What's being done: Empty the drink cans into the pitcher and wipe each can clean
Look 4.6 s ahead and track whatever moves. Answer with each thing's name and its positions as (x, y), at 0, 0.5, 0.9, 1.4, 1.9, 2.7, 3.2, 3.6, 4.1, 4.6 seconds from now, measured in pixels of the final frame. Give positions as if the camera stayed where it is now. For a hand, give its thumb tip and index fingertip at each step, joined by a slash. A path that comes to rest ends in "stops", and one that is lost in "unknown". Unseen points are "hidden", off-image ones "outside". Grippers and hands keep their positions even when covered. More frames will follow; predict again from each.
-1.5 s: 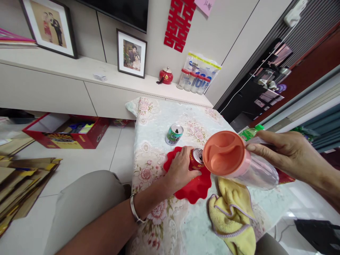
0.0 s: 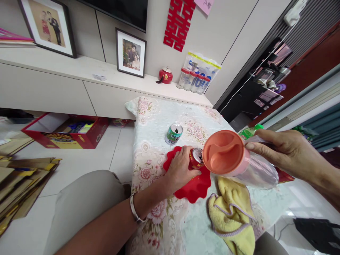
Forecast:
clear pitcher with orange lid: (239, 159) (239, 159) (239, 159) (239, 160) (239, 160) (239, 160) (237, 159) (234, 147) (232, 136) (223, 139)
right hand: (246, 148)/(253, 151) (247, 148)/(256, 152) (248, 148)/(255, 152) (249, 148)/(254, 153) (249, 147)/(253, 153) (249, 147)/(257, 154) (247, 148)/(260, 155) unknown

